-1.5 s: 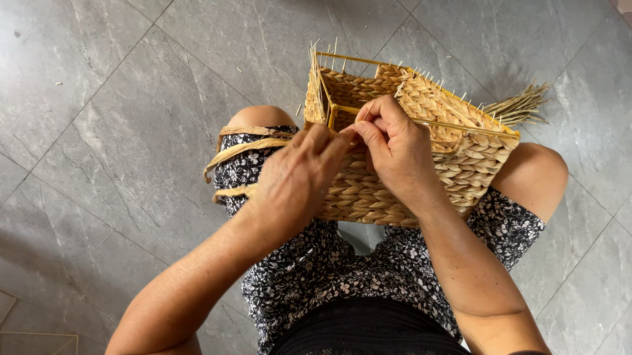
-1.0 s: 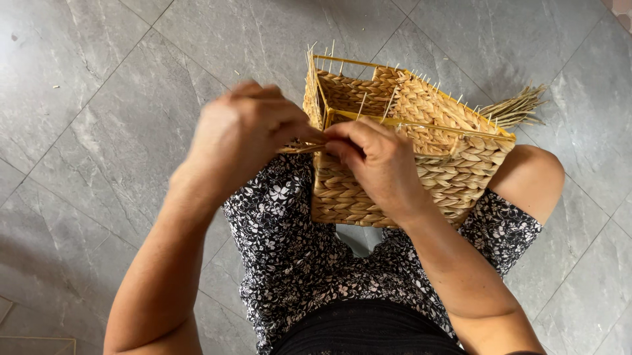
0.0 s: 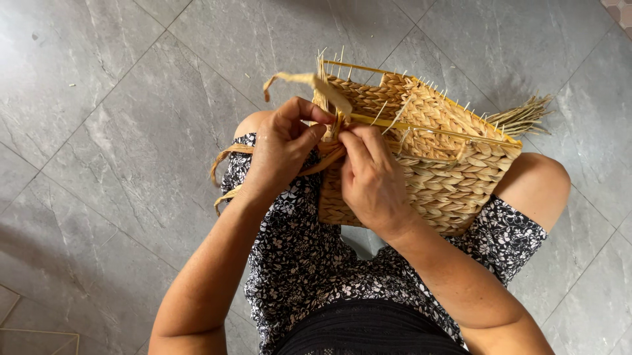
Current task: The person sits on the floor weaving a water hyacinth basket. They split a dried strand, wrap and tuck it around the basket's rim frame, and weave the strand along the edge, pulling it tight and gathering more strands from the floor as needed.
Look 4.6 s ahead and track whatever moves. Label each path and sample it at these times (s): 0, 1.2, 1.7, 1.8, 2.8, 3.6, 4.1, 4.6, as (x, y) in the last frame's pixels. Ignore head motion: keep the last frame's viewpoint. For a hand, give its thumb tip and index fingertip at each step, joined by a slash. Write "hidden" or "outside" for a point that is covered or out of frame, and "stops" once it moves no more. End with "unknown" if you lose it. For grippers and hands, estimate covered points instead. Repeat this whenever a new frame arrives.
woven water hyacinth basket: (415, 153) (413, 156) (414, 155) (414, 155) (415, 154) (423, 162) (374, 191) (375, 195)
dried water hyacinth weaving strand: (314, 83) (374, 164) (228, 138) (216, 135) (318, 141) (328, 123) (362, 179) (359, 184)
left hand: (324, 127)/(326, 121) (302, 142)/(304, 138) (171, 122)/(173, 101) (136, 120)/(139, 102) (324, 144)/(323, 134) (326, 88)/(311, 73) (309, 143)/(278, 126) (358, 165)/(343, 129)
right hand: (349, 156)/(344, 132) (482, 154)/(481, 144) (438, 160)/(439, 156) (413, 159)/(413, 153) (352, 141)/(351, 135) (453, 140)/(468, 139) (473, 166)/(473, 155) (467, 181)/(466, 169)

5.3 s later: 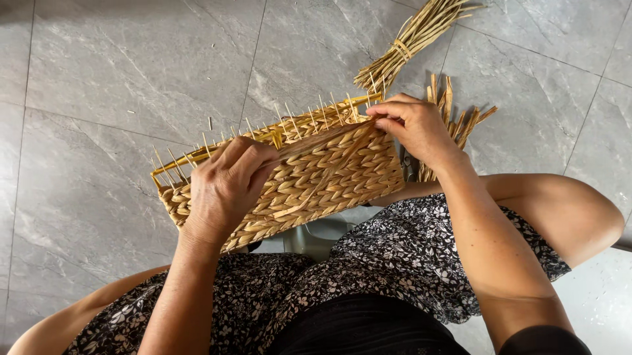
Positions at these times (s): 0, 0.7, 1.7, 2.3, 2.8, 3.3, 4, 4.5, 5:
woven water hyacinth basket: (286, 173) (279, 172) (281, 167) (282, 166) (280, 165) (282, 166) (284, 165) (294, 169) (301, 175)
dried water hyacinth weaving strand: (301, 146) (277, 148) (289, 118) (337, 118) (285, 115) (288, 114) (327, 152) (278, 145) (289, 167)
left hand: (277, 160)/(270, 155) (380, 93)/(377, 98) (342, 131)/(335, 122) (332, 124)/(323, 129) (363, 95)/(353, 105) (370, 100)/(368, 86) (310, 164)/(297, 176) (108, 142)/(105, 139) (212, 136)/(215, 148)
right hand: (364, 118)/(357, 105) (359, 91)/(356, 80) (357, 90)/(357, 84) (352, 102)/(345, 92) (343, 91)/(344, 82) (341, 96)/(339, 95) (342, 85)/(348, 84) (345, 90)/(355, 85) (436, 101)/(443, 101)

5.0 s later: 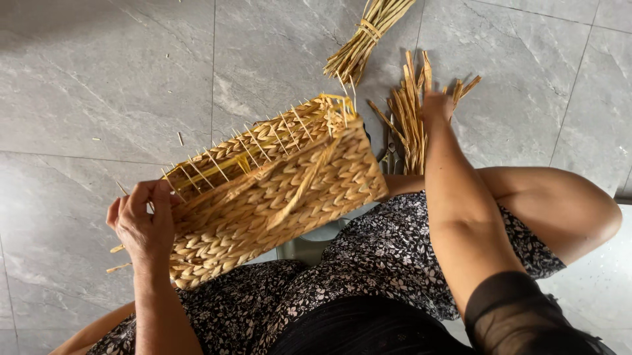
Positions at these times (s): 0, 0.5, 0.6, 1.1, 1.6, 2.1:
woven water hyacinth basket: (269, 189) (280, 194) (277, 192) (243, 200) (241, 196) (246, 191)
long dried water hyacinth strand: (428, 84) (416, 81) (417, 63) (245, 85) (47, 311) (164, 240)
left hand: (164, 165)/(171, 175) (184, 184)/(186, 183) (183, 173)/(181, 169) (174, 168)/(190, 138) outside (254, 183)/(230, 171)
right hand: (408, 84)/(417, 82) (405, 81)/(421, 80) (418, 59)/(406, 68) (324, 121)/(321, 123) (306, 167)/(304, 150) (288, 159)/(292, 150)

